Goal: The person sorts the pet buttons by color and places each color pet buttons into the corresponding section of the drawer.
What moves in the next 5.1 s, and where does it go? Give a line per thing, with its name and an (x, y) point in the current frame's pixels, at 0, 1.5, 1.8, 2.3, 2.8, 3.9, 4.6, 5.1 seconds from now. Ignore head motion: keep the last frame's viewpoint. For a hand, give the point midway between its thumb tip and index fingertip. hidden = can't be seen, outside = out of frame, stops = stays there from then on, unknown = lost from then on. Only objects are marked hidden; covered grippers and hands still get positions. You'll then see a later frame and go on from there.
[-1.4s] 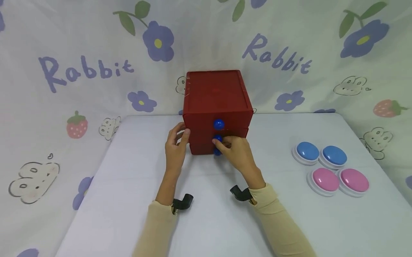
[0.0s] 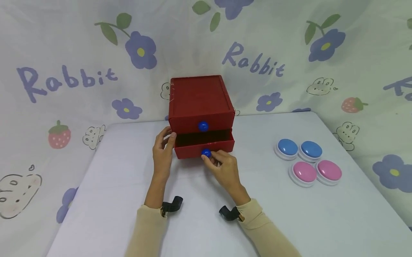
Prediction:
red drawer with blue knob: (204, 145) (206, 157) (205, 158) (206, 160) (208, 162) stops
right hand: (198, 160) (201, 181) (201, 183) (202, 187) (203, 191) (234, 189) (297, 171) (303, 174)

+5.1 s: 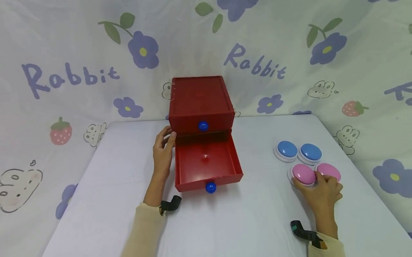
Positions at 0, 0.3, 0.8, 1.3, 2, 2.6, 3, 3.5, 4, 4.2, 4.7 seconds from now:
pink pet button: (303, 175) (303, 175) (291, 169) (271, 155) (242, 149) (209, 157) (197, 161) (194, 162) (193, 163) (193, 164) (194, 171)
right hand: (302, 177) (302, 177) (289, 172) (269, 159) (240, 152) (204, 160) (191, 163) (188, 164) (187, 166) (186, 165) (191, 164)

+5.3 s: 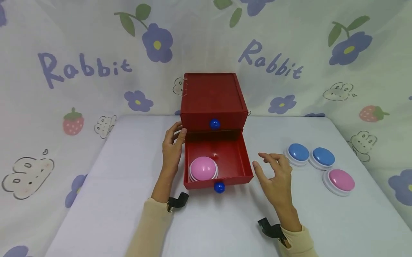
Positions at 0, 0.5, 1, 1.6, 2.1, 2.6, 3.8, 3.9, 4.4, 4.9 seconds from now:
pink pet button: (340, 181) (340, 181) (340, 181) (340, 181) (340, 179) (341, 180) (311, 170) (309, 169) (298, 163) (280, 153)
right hand: (250, 160) (267, 163) (293, 166) (318, 168) (332, 174) (339, 183) (307, 171) (305, 169) (293, 164) (273, 155)

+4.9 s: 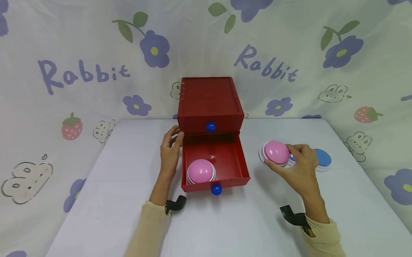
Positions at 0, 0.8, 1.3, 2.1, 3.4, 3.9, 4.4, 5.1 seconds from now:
pink pet button: (276, 153) (247, 151) (232, 154) (223, 168) (208, 174) stops
right hand: (270, 156) (244, 153) (230, 155) (228, 156) (210, 196) (209, 197) (208, 195) (207, 193)

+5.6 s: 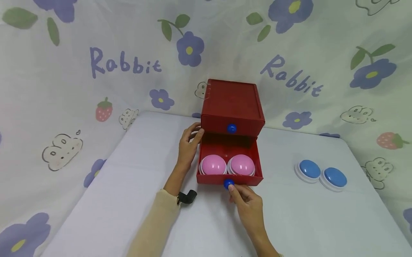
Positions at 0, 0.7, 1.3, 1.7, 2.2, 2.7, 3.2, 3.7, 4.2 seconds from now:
red drawer with blue knob: (228, 161) (229, 158) (228, 157) (228, 156) (229, 157) (228, 155) (228, 152) (228, 149) (228, 146)
right hand: (222, 188) (223, 182) (223, 177) (222, 174) (223, 171) (222, 168) (222, 164) (222, 160) (222, 156)

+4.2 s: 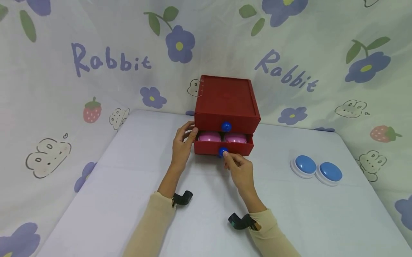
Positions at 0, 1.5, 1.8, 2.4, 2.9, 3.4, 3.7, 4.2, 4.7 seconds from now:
red drawer with blue knob: hidden (217, 150) (218, 150) (220, 155) (220, 159) (220, 164) (220, 166) (220, 170) (222, 172)
right hand: (217, 156) (216, 148) (213, 157) (212, 163) (213, 172) (212, 182) (212, 187) (212, 197) (220, 202)

